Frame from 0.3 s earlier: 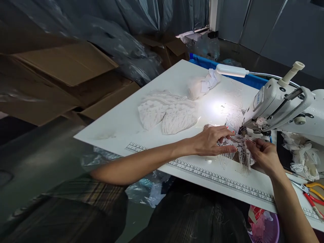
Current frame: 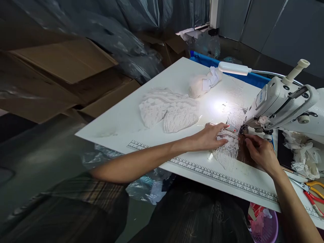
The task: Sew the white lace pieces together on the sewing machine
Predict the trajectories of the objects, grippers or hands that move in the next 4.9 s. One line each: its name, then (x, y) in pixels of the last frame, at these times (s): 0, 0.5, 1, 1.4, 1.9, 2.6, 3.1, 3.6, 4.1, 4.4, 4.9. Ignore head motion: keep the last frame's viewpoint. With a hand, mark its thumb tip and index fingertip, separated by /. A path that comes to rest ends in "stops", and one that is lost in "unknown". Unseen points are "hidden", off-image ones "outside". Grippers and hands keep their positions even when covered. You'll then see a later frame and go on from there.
white lace piece: (227, 145) (227, 144) (226, 141) (226, 142) (225, 142) (225, 143) (227, 145) (229, 141) (230, 141) stops
left hand: (228, 142)/(227, 127) (226, 139)/(224, 124) (226, 138)/(224, 125) (225, 138)/(224, 125) (226, 139)/(223, 125) (222, 135)/(223, 124) (234, 143)/(233, 144) (234, 139)/(239, 135) (235, 139)/(239, 134) (236, 139)/(240, 134) (235, 142)/(234, 141)
right hand: (243, 139)/(241, 136) (243, 144)/(238, 135) (241, 147)/(234, 140) (242, 147)/(234, 140) (240, 153)/(231, 148) (240, 152)/(231, 147) (239, 153)/(230, 147) (240, 148)/(234, 141) stops

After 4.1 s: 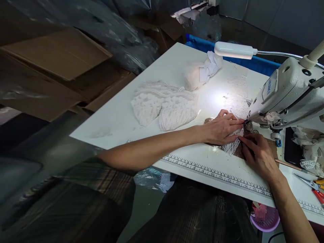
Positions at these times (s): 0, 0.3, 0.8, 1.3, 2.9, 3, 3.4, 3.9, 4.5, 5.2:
white lace piece: (232, 137) (233, 137) (234, 135) (237, 131) (238, 125) (239, 125) (238, 122) (239, 122) (239, 121) (239, 119)
left hand: (238, 135)/(242, 130) (238, 135)/(243, 129) (238, 139)/(236, 138) (239, 139)/(238, 132) (238, 133)/(235, 136) (239, 132)/(235, 134) (240, 137)/(239, 133) (236, 138)/(236, 139) (236, 139)/(233, 141) (235, 147)/(231, 144)
right hand: (244, 144)/(237, 137) (244, 143)/(238, 137) (244, 144)/(238, 137) (244, 140)/(240, 130) unknown

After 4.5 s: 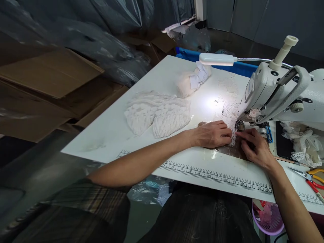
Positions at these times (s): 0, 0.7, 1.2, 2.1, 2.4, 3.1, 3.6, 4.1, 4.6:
white lace piece: (230, 122) (230, 120) (230, 116) (230, 114) (229, 112) (228, 110) (226, 109) (223, 109) (222, 109)
left hand: (229, 139)/(227, 141) (229, 147)/(225, 144) (228, 147)/(228, 141) (230, 145)/(232, 133) (231, 144)/(231, 131) (232, 143)/(234, 126) (233, 141)/(233, 122) (235, 139)/(237, 109) (236, 134)/(232, 108)
right hand: (241, 142)/(233, 135) (241, 141)/(232, 135) (240, 139)/(234, 131) (241, 140)/(234, 132) (241, 139)/(235, 131) (247, 132)/(245, 130) (248, 133)/(246, 131) (248, 133)/(245, 132) (247, 134)/(244, 132)

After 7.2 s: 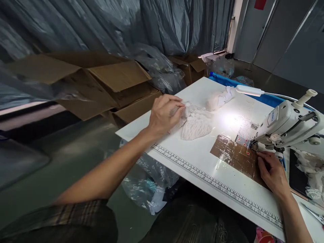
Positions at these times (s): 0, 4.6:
white lace piece: (186, 112) (237, 166)
left hand: (184, 107)/(186, 108) (237, 138)/(246, 124)
right hand: (257, 158)/(254, 154) (276, 147)/(278, 153)

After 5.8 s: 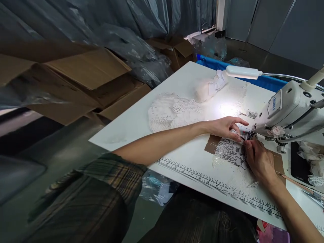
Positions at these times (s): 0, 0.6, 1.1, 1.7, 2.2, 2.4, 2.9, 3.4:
white lace piece: (236, 161) (233, 159) (232, 159) (237, 160) (237, 159) (239, 160) (241, 164) (243, 161)
blue thread snips: (248, 143) (246, 141) (245, 141) (275, 160) (274, 156) stops
bunch of red- and yellow-handled pliers: (317, 201) (317, 201) (317, 201) (317, 201) outside outside outside (291, 158)
left hand: (241, 142)/(251, 126) (241, 141)/(249, 125) (241, 141)/(249, 126) (237, 117)/(247, 107) (244, 126)/(242, 126) (244, 134)/(243, 132) (243, 155)/(244, 150) (243, 155)/(247, 145)
right hand: (247, 141)/(245, 146) (244, 138)/(244, 144) (243, 137)/(243, 146) (276, 167)/(277, 154) (315, 206)/(322, 189) (319, 207)/outside (320, 216)/outside (309, 149)/(306, 152)

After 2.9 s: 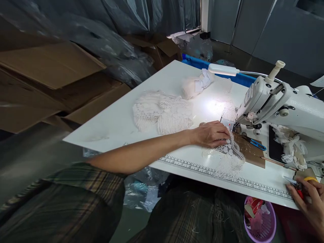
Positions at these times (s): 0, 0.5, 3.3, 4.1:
white lace piece: (227, 151) (228, 149) (229, 146) (232, 142)
bunch of red- and yellow-handled pliers: (302, 186) (266, 140) hidden (303, 180)
left hand: (228, 143)/(229, 139) (228, 144)/(232, 136) (227, 143)/(227, 132) (220, 147)/(222, 138)
right hand: (290, 185)/(295, 177) (278, 132)/(278, 135) unknown

